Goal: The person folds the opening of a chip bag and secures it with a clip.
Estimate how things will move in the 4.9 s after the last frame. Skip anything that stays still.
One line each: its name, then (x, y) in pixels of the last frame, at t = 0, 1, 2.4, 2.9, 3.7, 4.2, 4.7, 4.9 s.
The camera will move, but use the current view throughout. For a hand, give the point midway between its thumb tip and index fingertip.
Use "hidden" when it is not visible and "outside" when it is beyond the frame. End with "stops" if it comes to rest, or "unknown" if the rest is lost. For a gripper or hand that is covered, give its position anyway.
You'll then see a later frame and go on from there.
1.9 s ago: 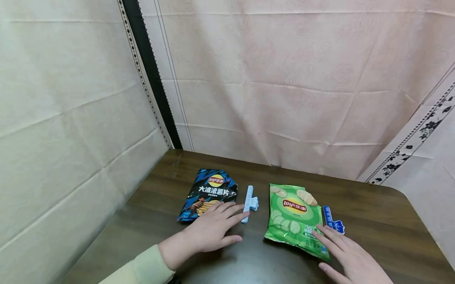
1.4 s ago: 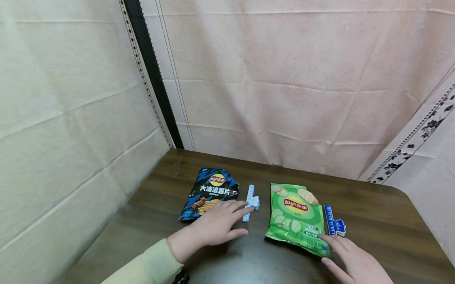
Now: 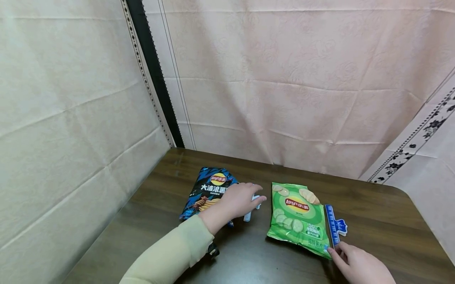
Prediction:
left hand: (262, 194) (272, 184) (277, 181) (280, 178) (286, 172) (290, 170) (287, 174) (287, 177)

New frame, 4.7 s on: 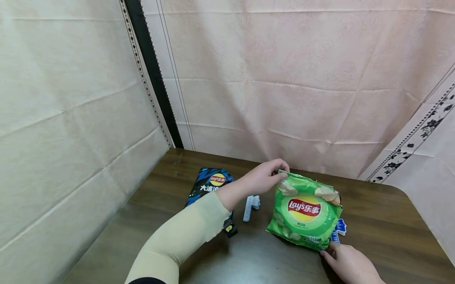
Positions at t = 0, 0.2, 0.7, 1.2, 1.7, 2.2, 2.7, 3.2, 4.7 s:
left hand: (286, 174) (286, 177) (299, 184) (310, 188) (310, 187) (308, 186) (312, 185) (315, 188) (312, 190)
right hand: (321, 255) (321, 255) (321, 254) (322, 254) (321, 253) (321, 250) (320, 250) (322, 252) (333, 231)

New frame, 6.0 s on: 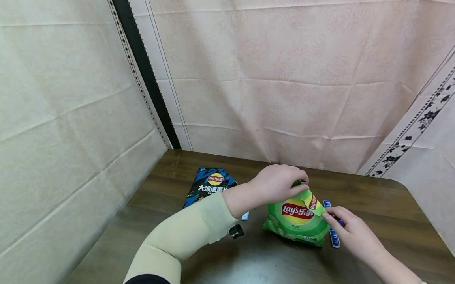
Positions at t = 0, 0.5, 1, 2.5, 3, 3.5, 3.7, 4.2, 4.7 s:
right hand: (319, 214) (320, 214) (320, 214) (332, 208) (336, 213) (341, 220) (341, 223) (342, 221) (342, 215)

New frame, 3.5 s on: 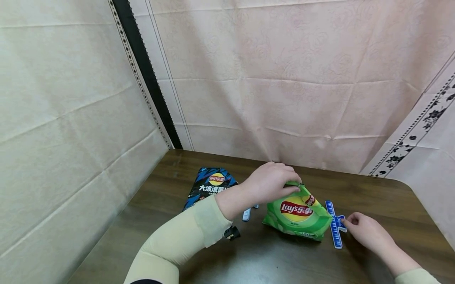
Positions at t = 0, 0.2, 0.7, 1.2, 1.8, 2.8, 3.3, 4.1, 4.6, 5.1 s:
dark blue and white bag clip: (336, 224) (335, 224) (338, 224) (339, 224) (339, 224) (340, 220) (341, 210) (336, 211) (331, 211) (328, 210)
right hand: (344, 221) (343, 224) (344, 222) (345, 216) (342, 221) (344, 215) (347, 210) (346, 211) (339, 213) (337, 213)

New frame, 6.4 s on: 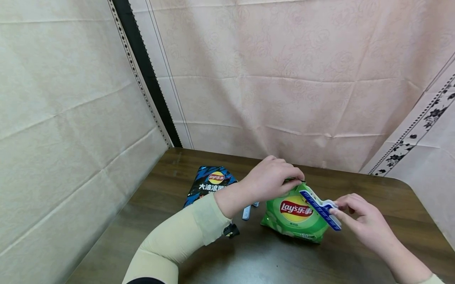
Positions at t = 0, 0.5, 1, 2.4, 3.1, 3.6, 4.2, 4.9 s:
dark blue and white bag clip: (323, 209) (320, 206) (319, 205) (318, 203) stops
left hand: (300, 184) (301, 184) (301, 184) (296, 178) (297, 178) (287, 179) stops
right hand: (330, 211) (327, 208) (324, 206) (325, 205) (323, 202) (323, 202) (323, 201) (325, 223)

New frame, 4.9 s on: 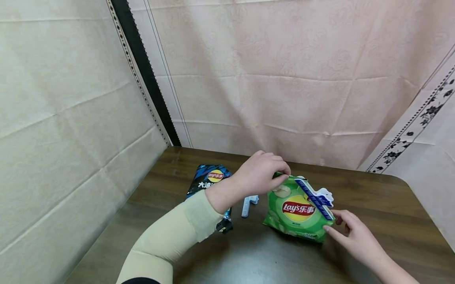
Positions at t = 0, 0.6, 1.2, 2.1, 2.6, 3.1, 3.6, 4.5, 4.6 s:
dark blue and white bag clip: (318, 198) (317, 197) (317, 195) (313, 185) (312, 193) stops
left hand: (288, 178) (287, 178) (285, 175) (284, 166) (285, 173) (285, 177) (286, 178) (279, 176) (276, 178)
right hand: (323, 220) (317, 241) (319, 243) (328, 251) (332, 254) (334, 250) (333, 246) (329, 224) (325, 221)

